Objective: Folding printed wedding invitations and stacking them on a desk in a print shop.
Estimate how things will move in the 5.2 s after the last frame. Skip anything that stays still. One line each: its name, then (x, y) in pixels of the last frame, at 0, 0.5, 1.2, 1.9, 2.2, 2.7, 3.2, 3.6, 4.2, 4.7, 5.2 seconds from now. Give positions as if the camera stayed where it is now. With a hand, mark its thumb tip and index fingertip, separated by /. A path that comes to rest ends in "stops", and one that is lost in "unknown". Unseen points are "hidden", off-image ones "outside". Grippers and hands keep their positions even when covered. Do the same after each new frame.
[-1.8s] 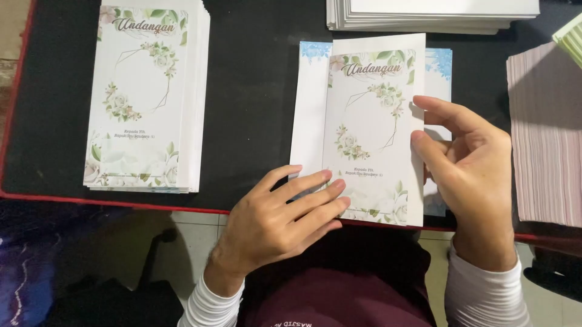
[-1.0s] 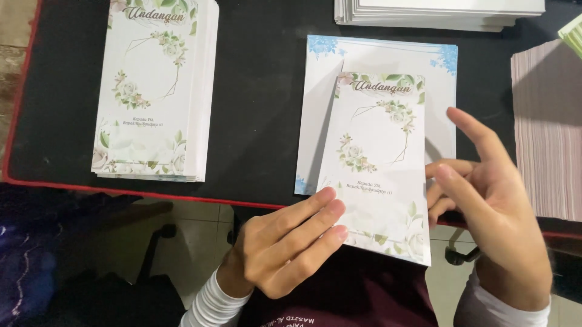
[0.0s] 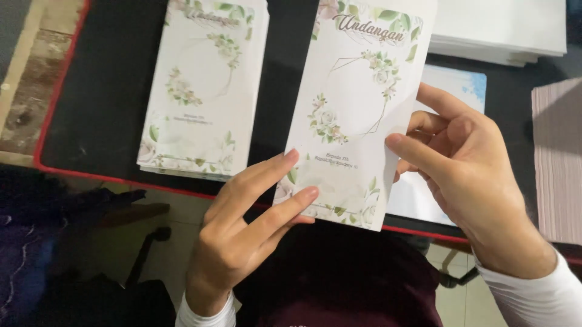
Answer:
folded floral invitation with white insert: (355, 109) (188, 76) (188, 75) (194, 75) (172, 74) (206, 67) (211, 73) (203, 79) (191, 84) (197, 83) (207, 89)
left hand: (315, 205)/(312, 190) (162, 172)/(147, 147) (160, 156)/(149, 137) (196, 153)/(194, 141) (208, 164)/(173, 135) (276, 143)/(168, 41) (258, 140)/(193, 65) (255, 139)/(190, 72) (240, 165)/(202, 129) (243, 167)/(202, 129) (247, 172)/(197, 130)
right hand: (389, 139)/(387, 84) (237, 94)/(237, 61) (238, 87)/(255, 48) (254, 95)/(276, 26) (262, 60)/outside (246, 60)/outside (207, 66)/outside (178, 74)/(143, 47) (183, 94)/(144, 42) (172, 41)/outside (293, 147)/(274, 111)

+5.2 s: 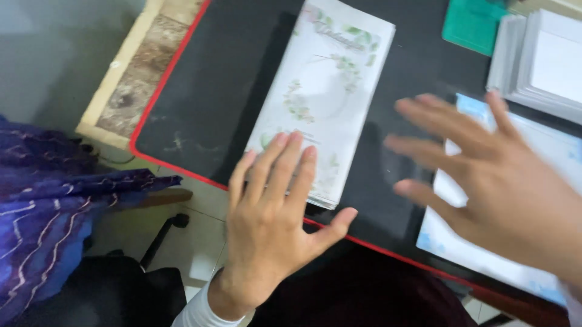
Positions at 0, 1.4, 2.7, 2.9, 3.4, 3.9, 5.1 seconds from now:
floral invitation with blue-cornered inside: (482, 227) outside (580, 245) (579, 249) outside outside outside
plain white envelope: (559, 59) outside outside outside outside outside outside
left hand: (355, 206)/(313, 151) (473, 228)/(475, 204) (499, 302)/(523, 277) (516, 305)/(521, 288) (521, 312)/(531, 307) (530, 321)/(534, 308) outside
right hand: (404, 190)/(387, 147) outside outside outside outside (574, 295)/(566, 306) (557, 290)/(567, 276)

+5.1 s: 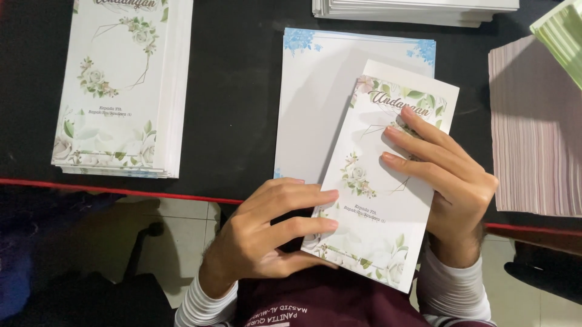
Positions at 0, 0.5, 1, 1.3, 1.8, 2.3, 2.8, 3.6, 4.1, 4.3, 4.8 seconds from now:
floral invitation with blue-cornered inside: (377, 182) (362, 184) (356, 173) (356, 188) (288, 73) (139, 60) (106, 62) (117, 66) (85, 65) (65, 65) (72, 70)
stack of folded floral invitations: (123, 80) (123, 80) (123, 80) (123, 80) (123, 80) (123, 80) (123, 80) (123, 80) (123, 80) (123, 80) (116, 68)
plain white envelope: (411, 77) (381, 72) (370, 64) (390, 75) hidden hidden hidden hidden hidden hidden hidden
left hand: (337, 266)/(333, 226) (326, 194)/(307, 135) (325, 192)/(303, 134) (314, 195)/(303, 150) (116, 220)/(98, 185) (89, 159)/(41, 128) (83, 164)/(35, 126) (124, 134)/(66, 107) (123, 135)/(71, 110) (93, 127)/(54, 107) (103, 134)/(48, 106)
right hand: (376, 174)/(383, 158) (376, 188)/(393, 156) (398, 204)/(443, 115) (393, 162)/(402, 109) (332, 33)/(366, 82) (136, 27)/(127, 8) (147, 27)/(145, 6) (136, 26)/(137, 6) (155, 62)/(197, 20) (143, 61)/(160, 48) (83, 67)/(89, 54)

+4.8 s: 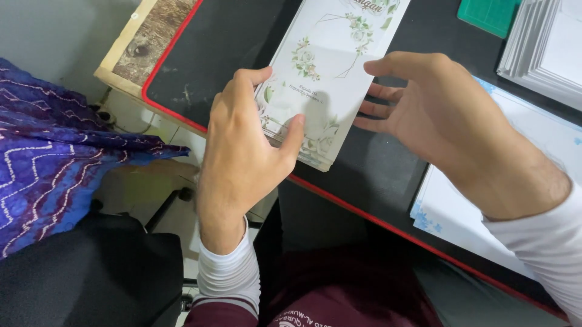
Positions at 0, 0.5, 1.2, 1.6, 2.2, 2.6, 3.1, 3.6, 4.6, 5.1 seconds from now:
floral invitation with blue-cornered inside: (327, 59) (327, 51) (379, 75) (465, 147) (471, 165) (482, 136) (541, 147) (433, 71) (450, 86) (457, 92)
stack of folded floral invitations: (327, 64) (328, 55) (374, 79) (449, 142) (450, 156) (461, 128) (511, 135) (433, 77) (444, 75) (462, 71)
left hand: (298, 118)/(268, 76) (297, 117)/(263, 68) (307, 121)/(301, 75) (429, 176)/(409, 91) (449, 194)/(404, 96) (448, 173)/(417, 89) (489, 188)/(461, 98) (404, 102)/(379, 55) (433, 57)/outside (485, 30)/outside
right hand: (367, 68)/(347, 52) (352, 73)/(331, 66) (393, 85)/(389, 89) (487, 167)/(472, 113) (484, 161)/(467, 118) (489, 144)/(480, 95) (541, 156)/(532, 106) (401, 97)/(417, 83) (371, 116)/(421, 82) (361, 122)/(398, 106)

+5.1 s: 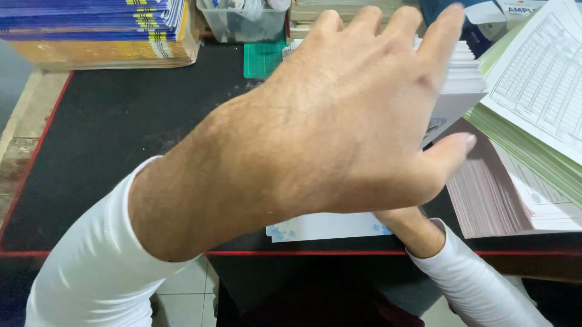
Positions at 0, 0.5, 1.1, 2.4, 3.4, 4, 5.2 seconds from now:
floral invitation with blue-cornered inside: (441, 120) (449, 124) (376, 143) (336, 144) (328, 150) (304, 158) (306, 154)
stack of folded floral invitations: (446, 100) (456, 97) (386, 119) (337, 138) (328, 136) (303, 145) (297, 140)
left hand: (467, 134)/(448, 29) (473, 139)/(432, 59) (413, 165)/(357, 0) (315, 185)/(301, 151) (345, 242)/(264, 219) (357, 258)/(317, 223) (488, 241)/(466, 198)
right hand: (343, 154)/(378, 131) (344, 157)/(371, 153) (348, 172)/(374, 191) (341, 153)/(324, 117) (336, 145)/(330, 129) (315, 155)/(312, 151) (513, 244)/(551, 210)

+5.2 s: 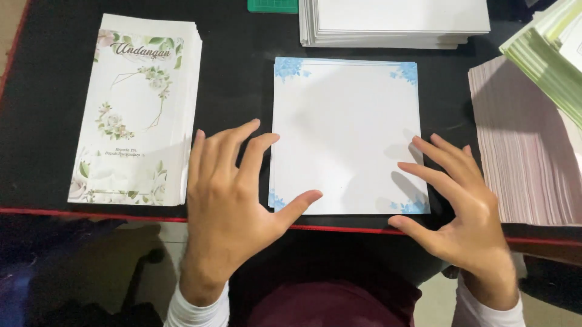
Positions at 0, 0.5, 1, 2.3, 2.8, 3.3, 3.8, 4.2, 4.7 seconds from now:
floral invitation with blue-cornered inside: (347, 136) (347, 136) (347, 136) (347, 136) (322, 144) (328, 149) (371, 138) (377, 140) (375, 144)
plain white envelope: (402, 13) (402, 13) (402, 13) (390, 148) (407, 153) (393, 144) (415, 138) (413, 131) (370, 59)
left hand: (319, 191)/(273, 142) (334, 172)/(307, 109) (329, 70)/outside (316, 84)/(329, 39) (291, 178)/(258, 132) (326, 212)/(274, 151) (376, 242)/(368, 191) (363, 224)/(364, 198) (365, 230)/(364, 202)
right hand: (389, 219)/(402, 169) (385, 218)/(393, 168) (384, 217)/(388, 168) (431, 197)/(451, 156) (440, 223)/(442, 181) (403, 237)/(444, 175) (401, 213)/(419, 180) (395, 231)/(422, 179) (398, 223)/(417, 188)

